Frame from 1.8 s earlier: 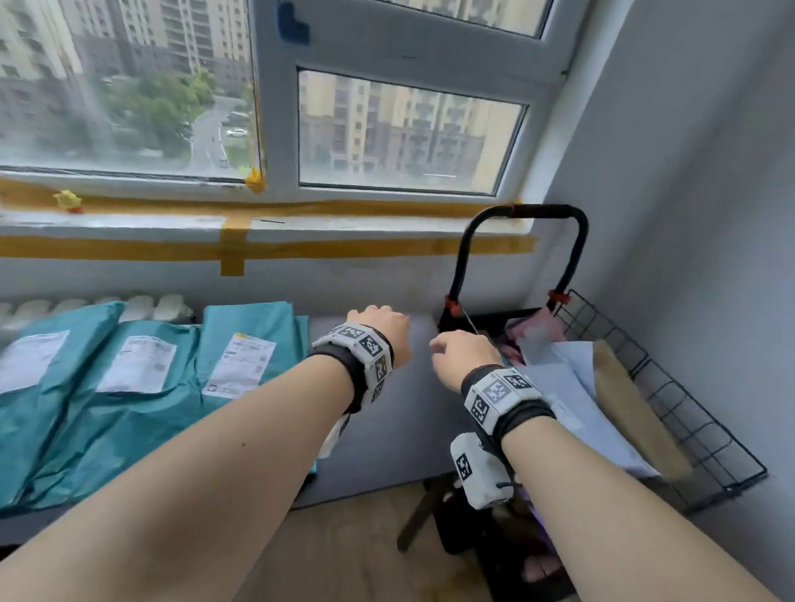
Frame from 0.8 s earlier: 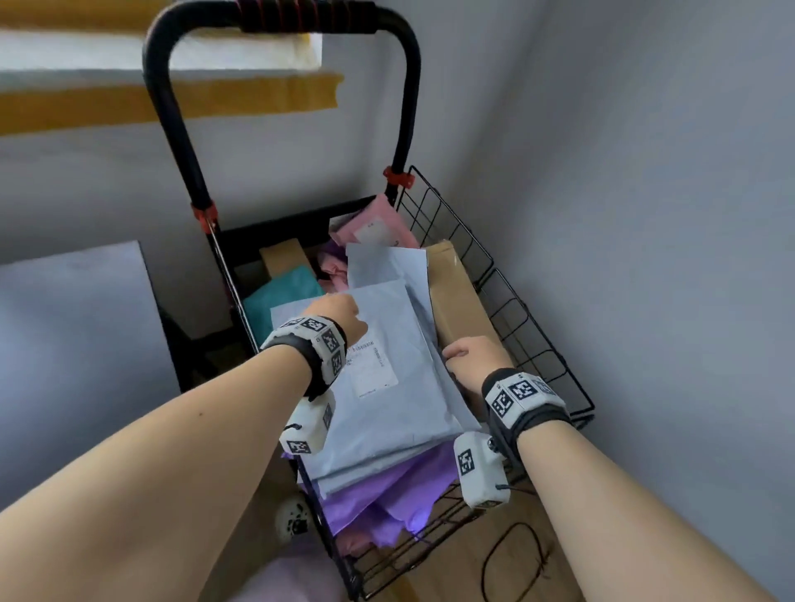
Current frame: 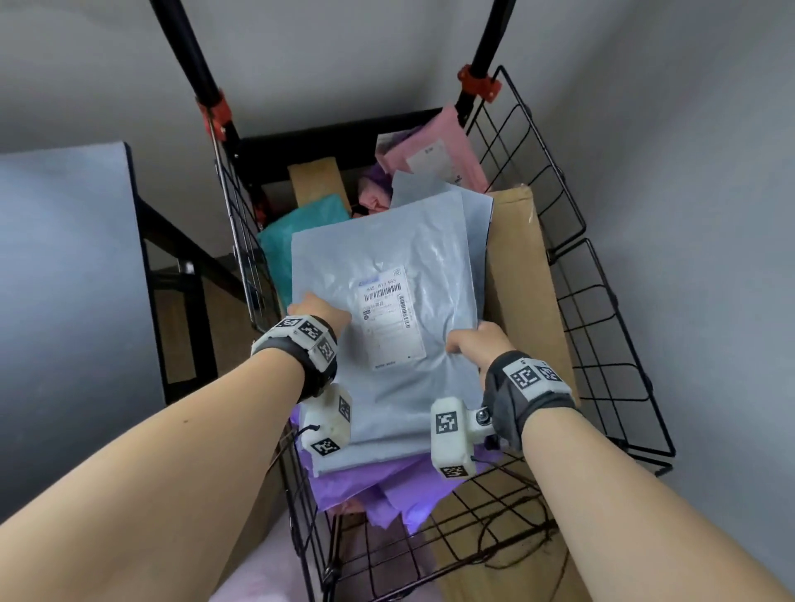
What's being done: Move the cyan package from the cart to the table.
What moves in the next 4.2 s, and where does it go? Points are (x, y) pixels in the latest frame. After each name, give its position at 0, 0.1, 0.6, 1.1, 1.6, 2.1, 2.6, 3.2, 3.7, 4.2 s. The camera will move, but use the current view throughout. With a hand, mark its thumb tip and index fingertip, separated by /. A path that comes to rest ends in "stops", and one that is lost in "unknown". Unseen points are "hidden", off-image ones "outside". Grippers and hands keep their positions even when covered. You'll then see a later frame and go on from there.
large gray mailer with blue-marked label: (388, 323) (394, 304) (459, 183) (277, 180) outside hidden outside outside outside outside
left hand: (341, 317)/(314, 307) (341, 302)/(306, 291) (344, 233)/(332, 216) (31, 383)/outside unknown
right hand: (448, 349)/(450, 343) (470, 331)/(466, 320) (583, 275)/(584, 250) (459, 319)/(454, 300) unknown

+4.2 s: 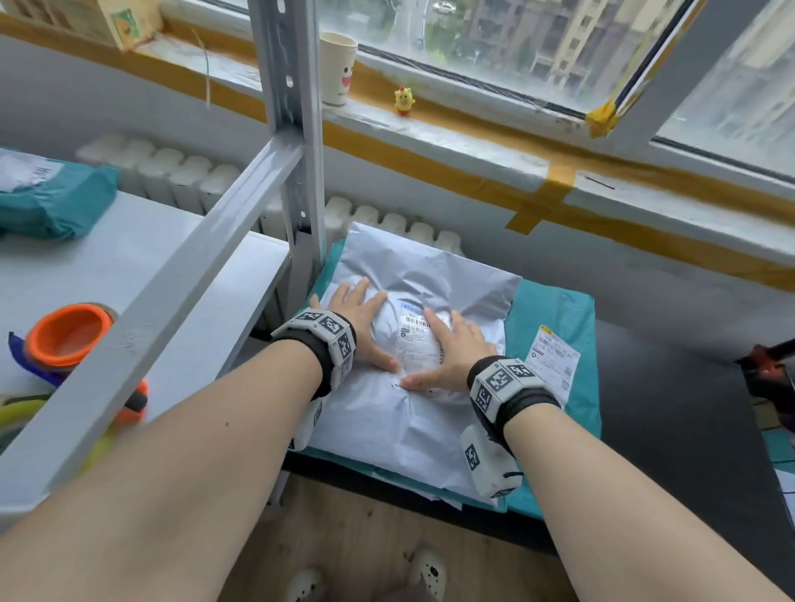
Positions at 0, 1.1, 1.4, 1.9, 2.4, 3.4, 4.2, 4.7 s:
large gray mailer with blue-marked label: (407, 360) (411, 290) stops
left hand: (397, 368)/(383, 289) outside outside outside outside outside/(771, 537) outside outside
right hand: (400, 386)/(425, 306) outside outside outside outside outside outside outside

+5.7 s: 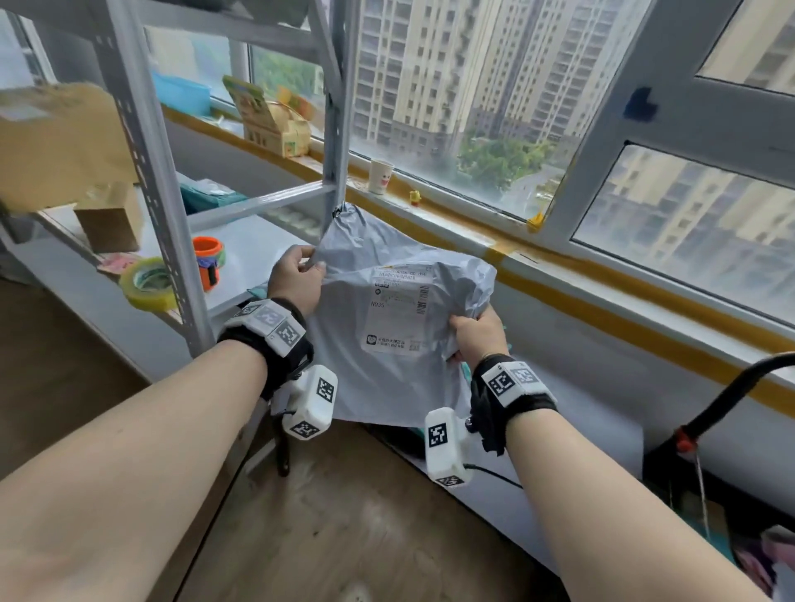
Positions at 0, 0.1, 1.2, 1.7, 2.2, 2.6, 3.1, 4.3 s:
gray mailer with yellow-marked label: (391, 320) (385, 295) (363, 295) (359, 293) (358, 299) (366, 294) stops
left hand: (319, 259)/(319, 251) (319, 245)/(321, 231) (340, 256)/(350, 251) (359, 288)/(369, 277) (356, 302)/(368, 286) (394, 274)/(409, 262) (526, 353)/(550, 341) outside
right hand: (444, 319)/(444, 298) (434, 297)/(434, 276) (402, 313)/(418, 311) (355, 311)/(383, 288) (352, 321)/(384, 299) (414, 298)/(434, 290) (540, 380)/(563, 376) outside

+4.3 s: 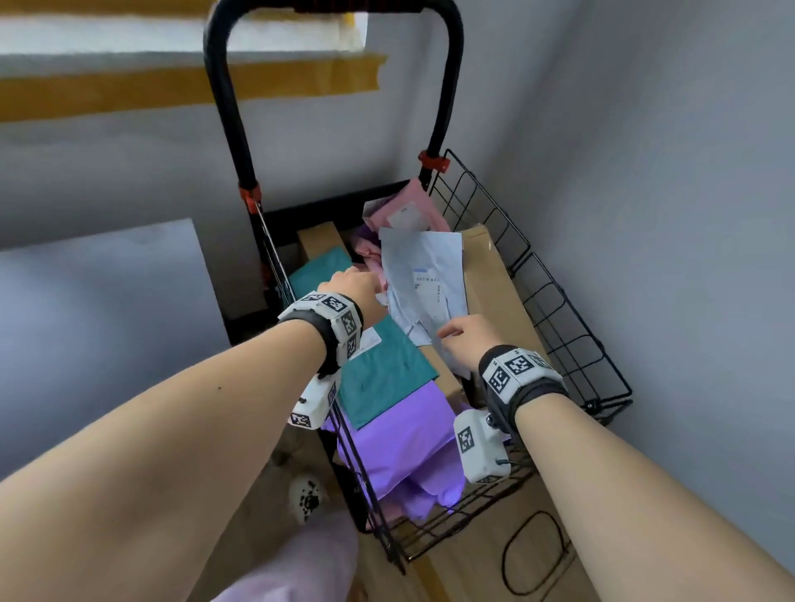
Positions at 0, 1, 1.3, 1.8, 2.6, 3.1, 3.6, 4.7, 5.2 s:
cyan package with white label: (373, 354) (354, 330) (377, 310) (407, 249) (120, 343) outside outside outside outside
left hand: (380, 306)/(378, 292) (341, 312)/(328, 309) (348, 296)/(332, 308) (351, 230)/(349, 241) outside unknown
right hand: (445, 342)/(430, 338) (372, 316)/(374, 317) (391, 296)/(394, 301) (429, 241)/(438, 242) (185, 332)/(168, 329) outside outside outside outside

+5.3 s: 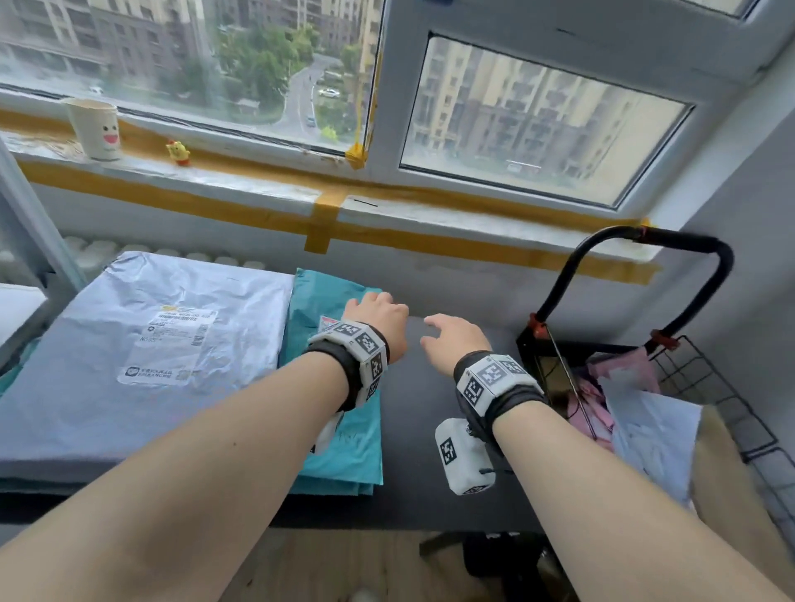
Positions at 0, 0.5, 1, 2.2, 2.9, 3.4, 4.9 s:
crinkled gray mailer: (652, 437) (652, 437) (652, 437) (640, 441) (639, 436) (694, 380) (695, 385)
left hand: (403, 333)/(406, 313) (565, 407)/(568, 380) (748, 490)/(741, 462) (632, 413)/(613, 404) (636, 431)/(614, 421) (679, 402)/(629, 375) (725, 410)/(683, 422)
right hand: (427, 337)/(425, 317) (602, 431)/(587, 419) outside (700, 442)/(688, 436) (686, 417)/(679, 412) outside (756, 416)/(776, 414)

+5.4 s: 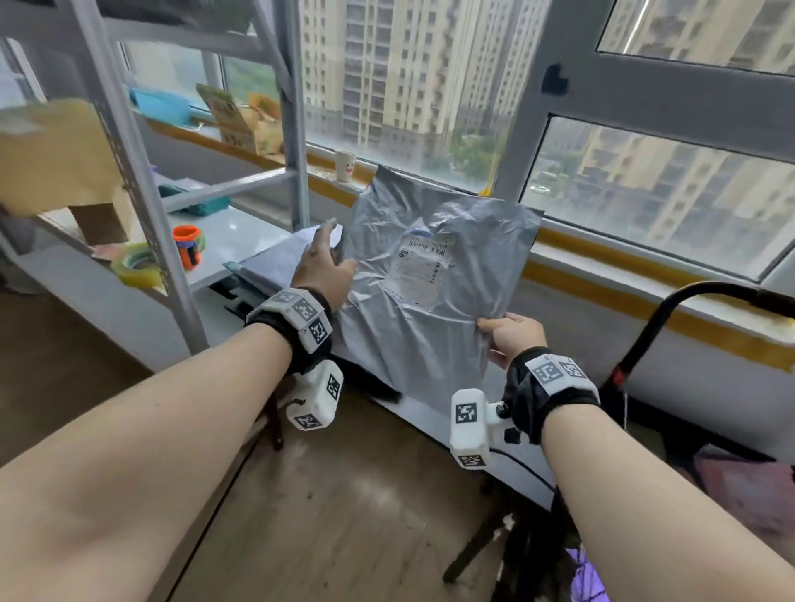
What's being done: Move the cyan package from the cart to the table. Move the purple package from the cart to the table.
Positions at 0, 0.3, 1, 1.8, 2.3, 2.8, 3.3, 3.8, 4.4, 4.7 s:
crinkled gray mailer: (425, 285) (363, 270) (331, 262) (325, 276) (326, 283) (325, 289) (323, 276) (327, 268) (327, 268) hidden
left hand: (348, 260)/(334, 220) (278, 248)/(292, 216) (279, 219)/(294, 209) (283, 236)/(294, 236) (299, 278)/(315, 249) (301, 286)/(315, 255) (313, 257)/(312, 236) (345, 246)/(357, 236) (445, 328)/(462, 323) (555, 455)/(573, 450)
right hand: (472, 326)/(481, 321) (403, 288)/(411, 283) (367, 259)/(364, 260) (318, 273)/(344, 258) (310, 279)/(337, 255) (304, 288)/(336, 259) (331, 251)/(349, 237) (353, 252)/(366, 248) (457, 352)/(461, 348) (597, 511)/(584, 497)

